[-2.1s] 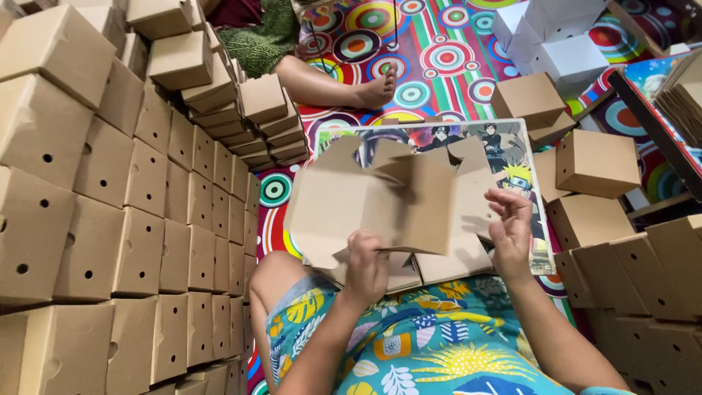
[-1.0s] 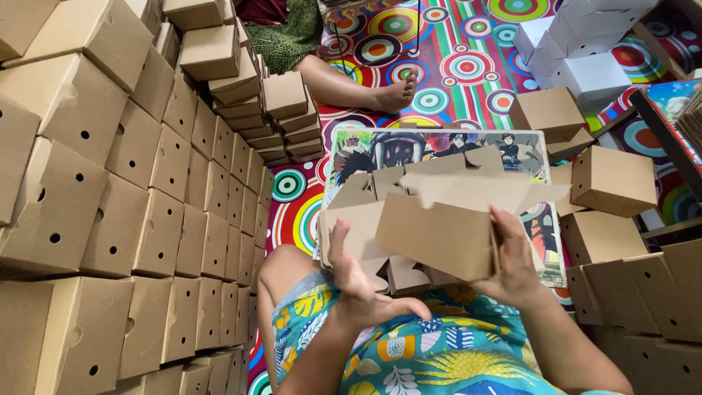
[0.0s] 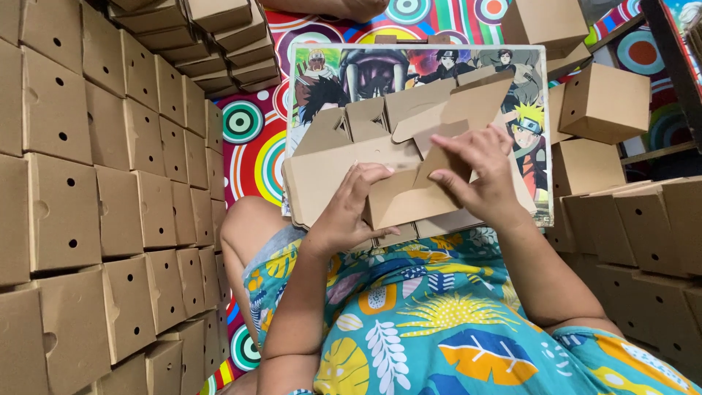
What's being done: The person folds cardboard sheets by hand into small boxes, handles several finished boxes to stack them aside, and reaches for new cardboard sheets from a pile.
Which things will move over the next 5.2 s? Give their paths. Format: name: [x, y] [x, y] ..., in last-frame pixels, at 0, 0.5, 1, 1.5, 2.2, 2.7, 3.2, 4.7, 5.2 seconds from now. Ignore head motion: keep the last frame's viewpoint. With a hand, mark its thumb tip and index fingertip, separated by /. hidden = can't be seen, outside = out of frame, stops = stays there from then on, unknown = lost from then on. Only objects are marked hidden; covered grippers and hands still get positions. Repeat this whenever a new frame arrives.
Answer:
brown cardboard box folded from a sheet: [422, 176] [422, 174] [395, 159] [403, 162] [423, 162] [410, 173] [426, 186] [410, 177] [401, 184]
left hand: [402, 236]/[394, 174] [409, 230]/[378, 160] [400, 206]/[383, 183] [383, 182]/[325, 128] [409, 195]/[364, 127] [409, 222]/[359, 134] [436, 244]/[397, 171] [399, 210]/[358, 143] [389, 200]/[358, 141]
right hand: [429, 176]/[434, 138] [417, 242]/[411, 161] [403, 227]/[412, 191] [446, 176]/[456, 152] [475, 194]/[515, 119] [431, 194]/[437, 137] [482, 176]/[451, 165] [478, 195]/[453, 141] [452, 212]/[427, 150]

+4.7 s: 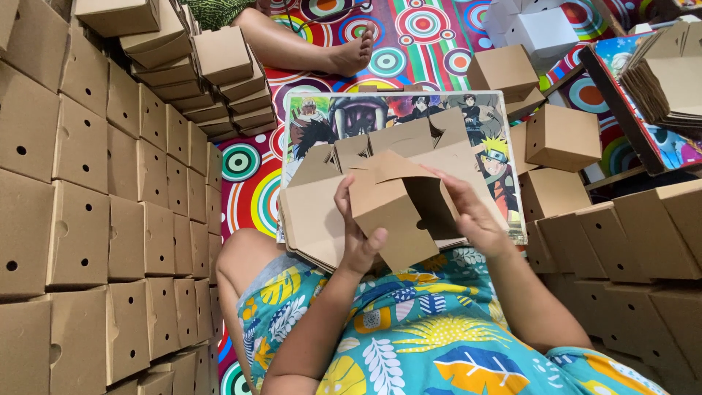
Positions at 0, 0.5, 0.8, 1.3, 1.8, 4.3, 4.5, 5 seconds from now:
brown cardboard box folded from a sheet: [400, 211] [393, 216] [405, 234] [407, 276] [587, 139] [516, 83] stops
brown cardboard box folded from a sheet: [324, 203] [324, 203] [324, 203] [324, 203] [324, 203] [354, 113] [351, 114] [348, 113]
anime-print lap table: [400, 176] [400, 176] [400, 176] [400, 176] [400, 176] [349, 117] stops
stack of flat cardboard sheets: [329, 214] [329, 214] [329, 214] [329, 214] [329, 214] [350, 124] stops
left hand: [392, 237]/[353, 181] [383, 229]/[353, 179] [390, 227]/[386, 179] [384, 220]/[416, 217] [294, 245]/[288, 225] unknown
right hand: [460, 221]/[435, 176] [438, 236]/[413, 184] [449, 238]/[415, 178] [459, 276]/[419, 207] [604, 143]/[589, 163] [403, 100]/[429, 90] stops

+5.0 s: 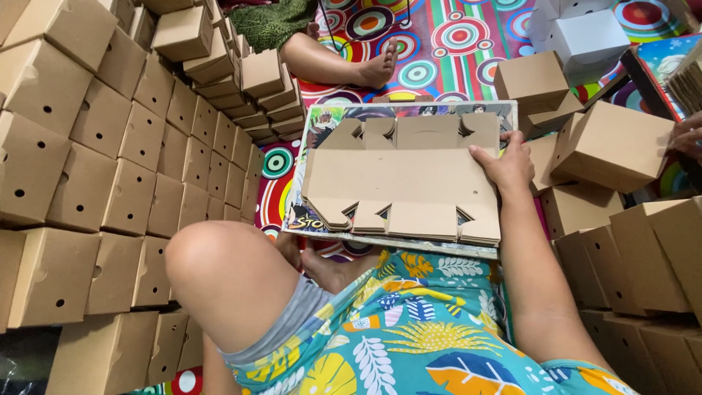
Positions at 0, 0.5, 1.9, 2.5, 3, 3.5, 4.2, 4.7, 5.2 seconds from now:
brown cardboard box folded from a sheet: [404, 179] [407, 188] [430, 155] [406, 156] [387, 220] [408, 241] [403, 246] [394, 248] [401, 255]
anime-print lap table: [404, 176] [407, 185] [434, 151] [396, 137] [385, 214] [402, 228] [398, 235] [390, 237] [394, 244]
stack of flat cardboard sheets: [404, 183] [407, 193] [431, 158] [400, 163] [381, 225] [400, 243] [395, 247] [385, 251] [391, 257]
left hand: [196, 285]/[205, 274] [210, 266]/[177, 248] [267, 132]/[275, 158] [217, 177]/[208, 155] [263, 264]/[251, 252] [294, 273]/[276, 259] [288, 286]/[277, 276] [274, 258]/[274, 254] [290, 260]/[270, 252]
right hand: [471, 149]/[504, 139] [481, 156]/[512, 150] [549, 216]/[582, 184] [604, 245]/[612, 191] [529, 249]/[539, 212] [543, 279]/[557, 244] [536, 276]/[550, 241] [521, 272]/[539, 242] [541, 280]/[554, 256]

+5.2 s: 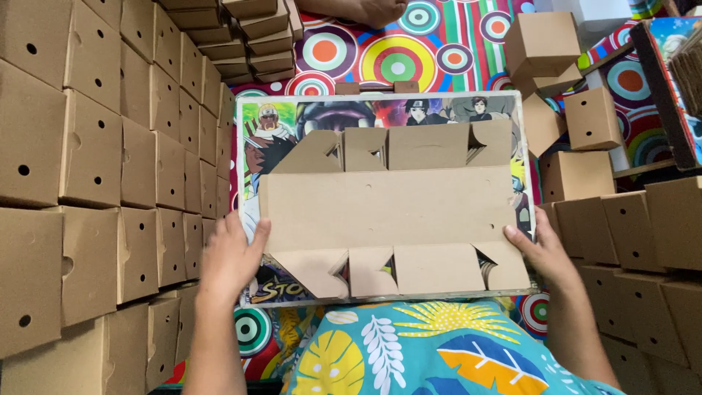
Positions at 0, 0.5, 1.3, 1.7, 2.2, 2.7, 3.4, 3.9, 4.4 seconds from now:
brown cardboard box folded from a sheet: [389, 208] [410, 217] [403, 214] [403, 215] [401, 223] [408, 230] [404, 211] [399, 209] [398, 207]
anime-print lap table: [384, 197] [406, 205] [383, 201] stops
left hand: [266, 216]/[234, 208] [391, 165]/[384, 138] [422, 167]/[424, 129] [432, 178]/[431, 174] [431, 181]/[434, 176] [423, 243]/[441, 199] [420, 225]/[429, 217] [421, 233]/[435, 223] [377, 321]/[394, 240]
right hand: [510, 229]/[518, 206] [540, 222]/[544, 220] [490, 176]/[521, 133] [497, 165]/[502, 154] [467, 177]/[458, 170] [527, 223]/[493, 200] [487, 220]/[498, 218] [463, 231]/[472, 190] [481, 243]/[482, 245]

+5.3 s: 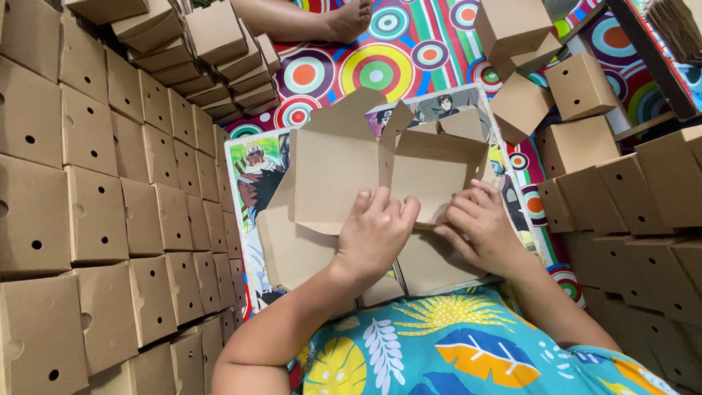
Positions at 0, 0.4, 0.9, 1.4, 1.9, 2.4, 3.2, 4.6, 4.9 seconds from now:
brown cardboard box folded from a sheet: [389, 176] [409, 185] [403, 197] [392, 187] [375, 173] [376, 199] [384, 206] [406, 202] [396, 208]
left hand: [401, 215]/[399, 217] [387, 228]/[385, 231] [351, 212]/[356, 222] [408, 301]/[390, 228] [330, 226]/[332, 194] [381, 269]/[358, 203] [374, 277]/[347, 216] [408, 262]/[385, 198] [413, 269]/[400, 218]
right hand: [437, 230]/[442, 224] [498, 177]/[501, 153] [476, 197]/[478, 166] [460, 206]/[456, 165] [431, 208]/[429, 179] [408, 236]/[399, 196] [408, 213]/[423, 196] [422, 206]/[445, 192] [403, 226]/[422, 191]

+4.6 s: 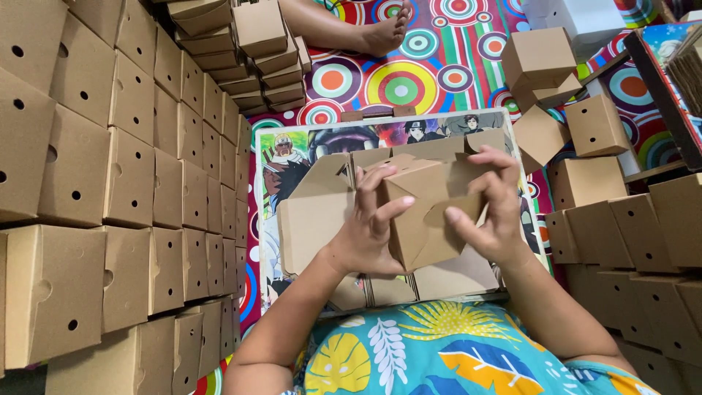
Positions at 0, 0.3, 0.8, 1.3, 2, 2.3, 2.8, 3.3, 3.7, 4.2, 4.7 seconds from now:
brown cardboard box folded from a sheet: [430, 208] [420, 213] [411, 224] [421, 233] [429, 237] [429, 236] [429, 239] [422, 239] [418, 236] [432, 247] [438, 247]
left hand: [423, 268]/[413, 201] [427, 276]/[425, 222] [434, 288]/[378, 193] [428, 288]/[439, 298] [434, 285]/[456, 320] [436, 283]/[456, 320] [436, 294]/[448, 313] [432, 295]/[421, 261] [435, 285]/[405, 239] [436, 308]/[422, 269] [433, 308]/[428, 265]
right hand: [446, 214]/[469, 204] [426, 231]/[449, 200] [468, 273]/[437, 229] [466, 240]/[459, 212] [494, 211]/[459, 215] [492, 209]/[459, 215] [484, 223]/[463, 231] [467, 231]/[458, 195] [461, 231]/[444, 197] [468, 246]/[449, 200] [483, 255]/[445, 203]

